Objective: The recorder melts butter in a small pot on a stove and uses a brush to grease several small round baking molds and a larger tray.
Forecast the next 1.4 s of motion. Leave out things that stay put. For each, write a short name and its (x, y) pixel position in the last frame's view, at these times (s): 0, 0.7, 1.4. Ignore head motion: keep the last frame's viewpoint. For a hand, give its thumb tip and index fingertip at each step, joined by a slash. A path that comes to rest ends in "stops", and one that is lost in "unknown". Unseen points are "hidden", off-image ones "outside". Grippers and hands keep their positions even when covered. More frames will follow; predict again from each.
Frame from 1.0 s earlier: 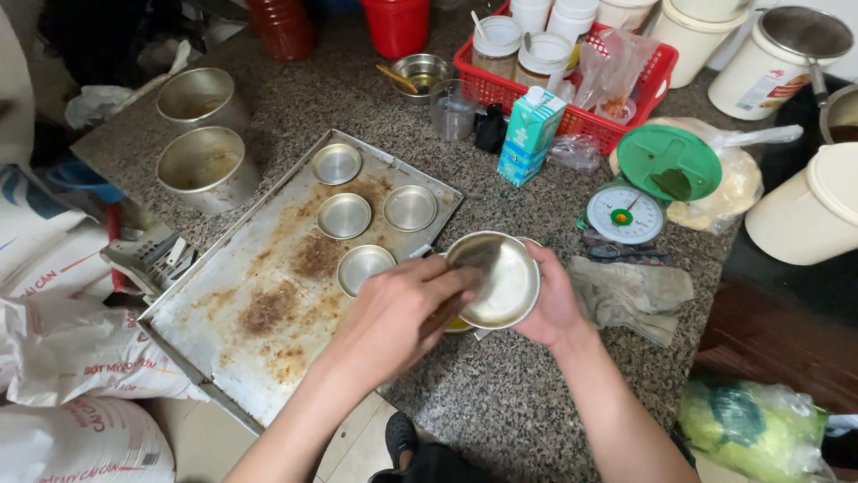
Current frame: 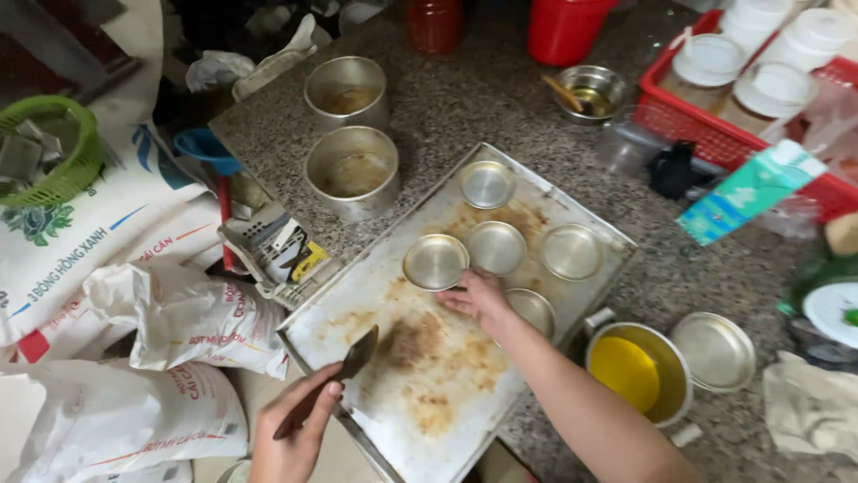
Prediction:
small round metal baking mold: (436, 262) (434, 232) (434, 232)
dark wooden-handled pastry brush: (331, 380) (343, 357) (454, 311)
left hand: (338, 393)/(337, 372) (346, 365)/(348, 352) (456, 320)/(459, 301)
right hand: (463, 275)/(450, 275) (455, 264)/(455, 260) (749, 310)/(743, 312)

